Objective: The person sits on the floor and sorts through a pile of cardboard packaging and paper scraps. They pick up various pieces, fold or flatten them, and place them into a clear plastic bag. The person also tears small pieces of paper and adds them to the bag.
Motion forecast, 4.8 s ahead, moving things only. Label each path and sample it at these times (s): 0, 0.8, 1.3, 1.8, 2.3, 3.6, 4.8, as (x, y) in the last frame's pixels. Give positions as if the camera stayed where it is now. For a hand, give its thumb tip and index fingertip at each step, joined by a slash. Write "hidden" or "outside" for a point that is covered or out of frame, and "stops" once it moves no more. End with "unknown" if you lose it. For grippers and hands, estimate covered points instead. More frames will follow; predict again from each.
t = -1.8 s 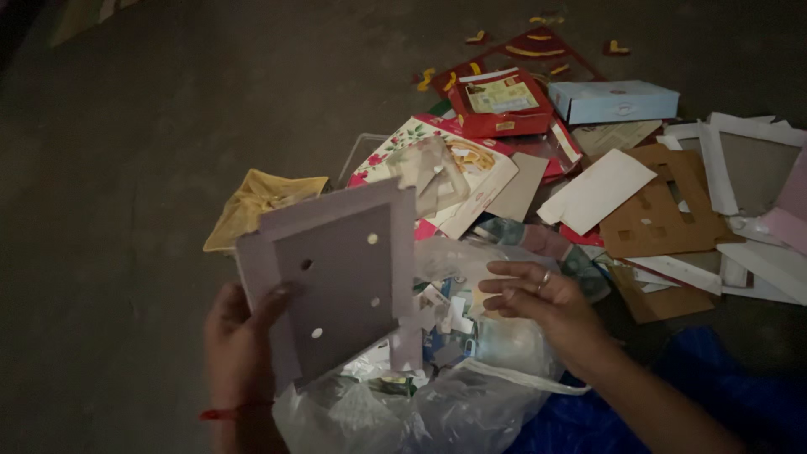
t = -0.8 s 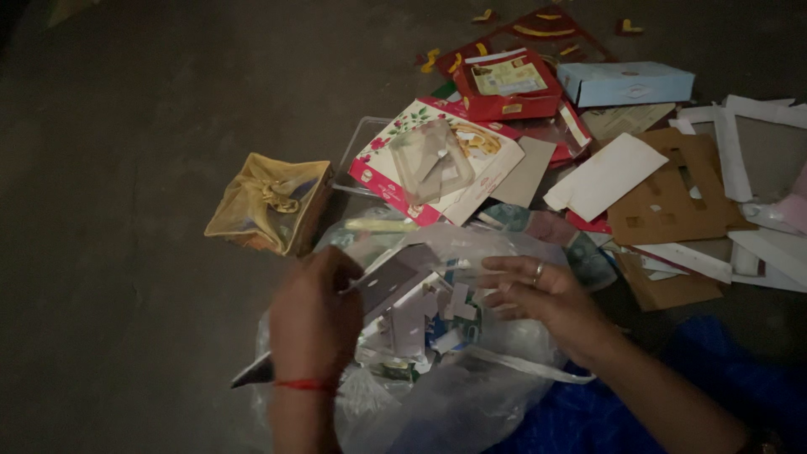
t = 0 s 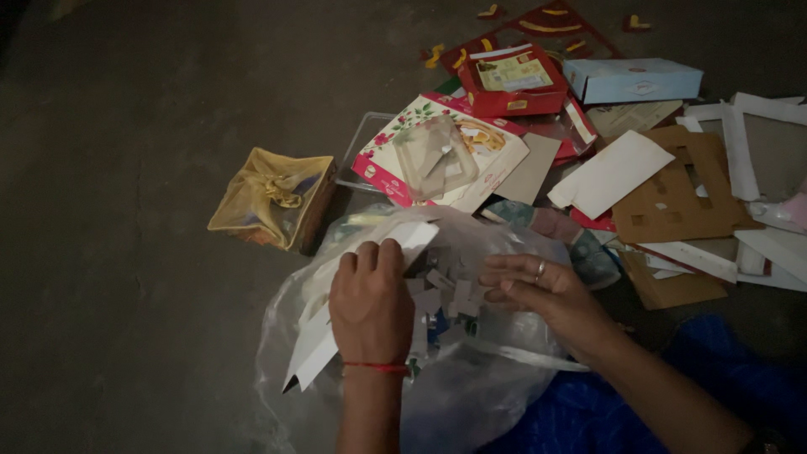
flattened white box with four holes: (353, 305) (394, 304) (392, 306) (387, 305) (392, 332) (367, 313) (395, 309)
left hand: (388, 269)/(392, 262) (450, 299)/(449, 271) (437, 321)/(420, 259) (422, 320)/(408, 273) (437, 306)/(414, 283) (438, 268)/(418, 264) (586, 186)/(579, 180)
right hand: (507, 283)/(490, 266) (491, 305)/(476, 271) (476, 332)/(463, 287) (474, 340)/(459, 299) (486, 340)/(470, 295) (483, 337)/(472, 301) (618, 212)/(608, 173)

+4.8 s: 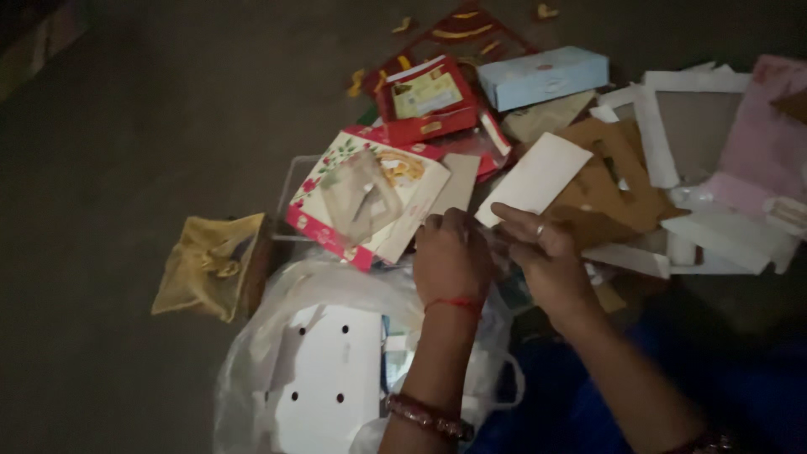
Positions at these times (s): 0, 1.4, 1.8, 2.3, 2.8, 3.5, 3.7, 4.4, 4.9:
narrow white carton: (536, 180) (538, 175) (518, 184) (481, 207) (373, 255) (353, 284) stops
left hand: (475, 229)/(468, 223) (516, 220)/(490, 190) (516, 232)/(474, 203) (476, 266)/(438, 231) (389, 310)/(353, 304) (366, 351)/(338, 327) (366, 336)/(348, 318) (380, 302)/(381, 247) (387, 293)/(397, 233)
right hand: (514, 248)/(497, 209) (537, 243)/(530, 204) (531, 244)/(522, 207) (516, 250)/(503, 216) (433, 316)/(416, 287) (416, 345)/(402, 313) (426, 336)/(408, 300) (436, 310)/(422, 283) (430, 310)/(415, 282)

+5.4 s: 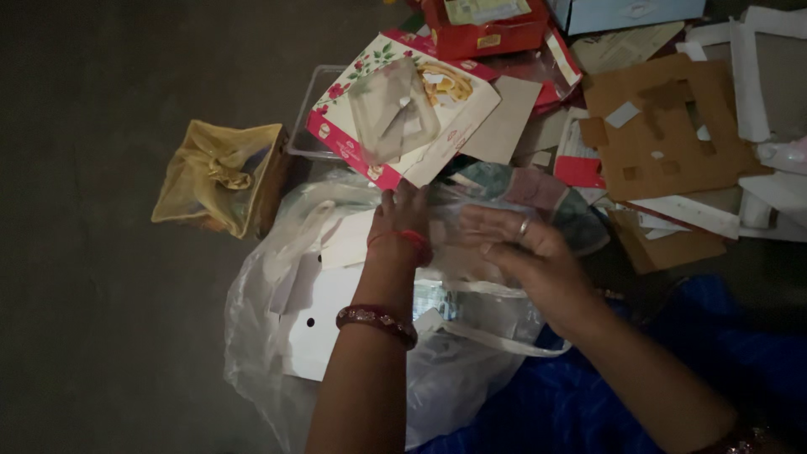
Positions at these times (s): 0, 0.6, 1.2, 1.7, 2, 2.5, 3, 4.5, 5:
narrow white carton: (371, 237) (352, 234) (347, 288) (353, 306) (357, 314) (353, 305) (358, 311) (371, 315) (448, 291)
left hand: (420, 246)/(420, 183) (410, 219)/(418, 180) (402, 266)/(404, 234) (407, 297)/(407, 253) (407, 299)/(405, 258) (413, 290)/(412, 264) (413, 300)/(412, 267) (408, 288)/(413, 272) (470, 276)/(460, 253)
right hand: (486, 249)/(469, 216) (486, 254)/(465, 221) (472, 292)/(450, 255) (457, 306)/(435, 271) (453, 314)/(433, 277) (451, 315)/(430, 280) (448, 322)/(438, 287) (452, 319)/(438, 278) (448, 329)/(492, 234)

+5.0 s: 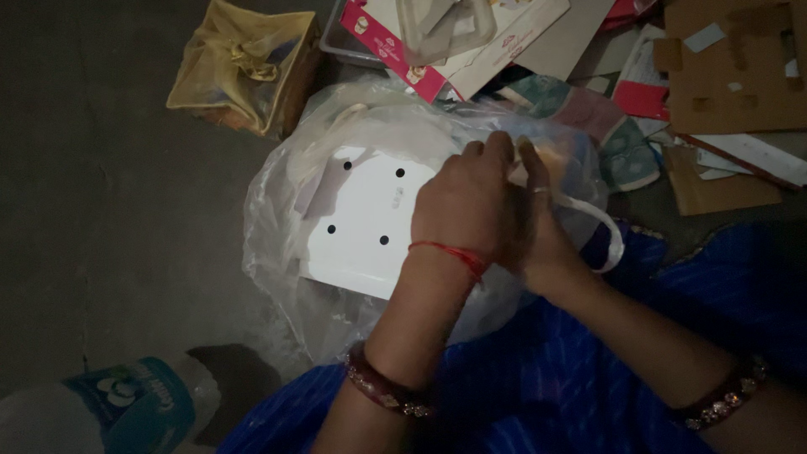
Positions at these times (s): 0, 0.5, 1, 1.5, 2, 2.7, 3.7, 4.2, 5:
narrow white carton: (482, 202) (496, 195) (482, 209) (418, 207) (442, 233) (477, 210) (458, 209) (464, 199) (467, 198)
left hand: (511, 184)/(502, 158) (537, 212)/(494, 145) (475, 277)/(451, 203) (431, 256)/(400, 202) (438, 274)/(408, 230) (489, 234)/(449, 220) (480, 231)/(426, 200) (479, 222)/(426, 197) (485, 227)/(458, 209)
right hand: (475, 243)/(534, 146) (496, 218)/(529, 144) (488, 216)/(506, 146) (487, 223)/(532, 145) (498, 226)/(501, 166) (489, 232)/(499, 160) (498, 237)/(496, 192) (516, 251)/(488, 215) (509, 257)/(513, 255)

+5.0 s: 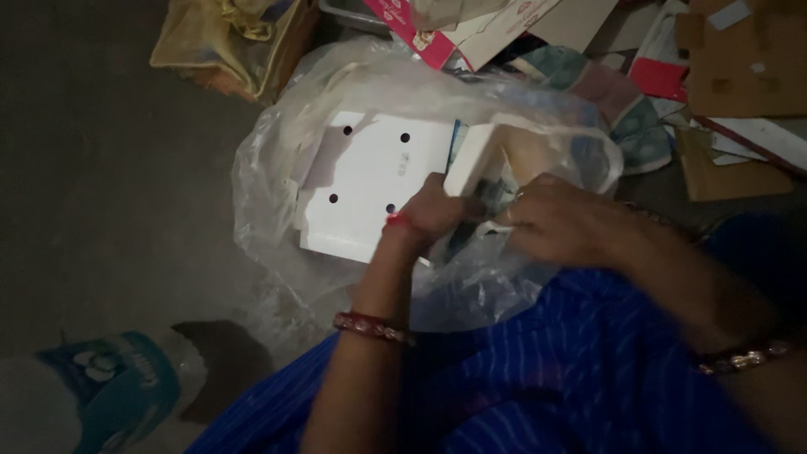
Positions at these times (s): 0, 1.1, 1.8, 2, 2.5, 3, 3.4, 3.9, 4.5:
narrow white carton: (464, 177) (500, 199) (485, 188) (486, 186) (489, 176) (477, 168) (467, 166) (487, 162) hidden
left hand: (484, 206)/(454, 188) (533, 243)/(464, 168) (510, 226)/(450, 187) (511, 227)/(457, 167) (506, 207)/(461, 171) (494, 209)/(451, 171) (491, 210)/(440, 174) (487, 161)/(449, 144) (602, 85)/(551, 67)
right hand: (511, 237)/(513, 234) (528, 228)/(523, 225) (510, 210)/(525, 143) (500, 219)/(524, 138) (492, 206)/(501, 155) (484, 204)/(487, 152) (493, 211)/(482, 161) (488, 195)/(477, 123) (644, 114)/(631, 21)

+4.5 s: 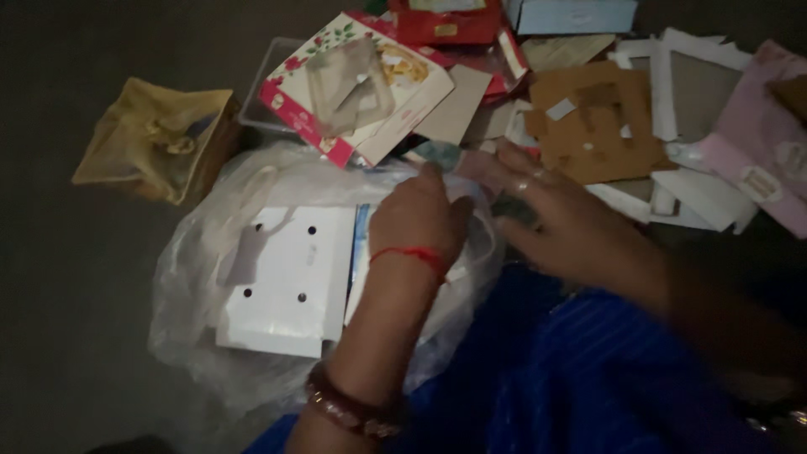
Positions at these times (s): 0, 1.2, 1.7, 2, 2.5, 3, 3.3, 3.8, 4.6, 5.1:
brown cardboard with cutouts: (595, 124) (620, 101) (622, 100) (619, 104) (615, 93) (624, 63) (629, 60) (602, 82) (551, 94) (465, 128)
left hand: (470, 203)/(435, 189) (593, 153)/(575, 159) (582, 154)/(559, 164) (551, 154)/(540, 167) (558, 120)/(545, 131) (595, 86)/(579, 90) (593, 86)/(580, 88) (564, 107)/(547, 109) (479, 121)/(477, 124) (372, 179)/(379, 177)
right hand: (502, 225)/(479, 161) (597, 183)/(592, 151) (586, 173)/(591, 142) (583, 176)/(593, 141) (581, 167)/(597, 120) (603, 153)/(611, 93) (602, 160)/(605, 99) (599, 157)/(600, 101) (584, 155)/(588, 94) (555, 168)/(555, 129)

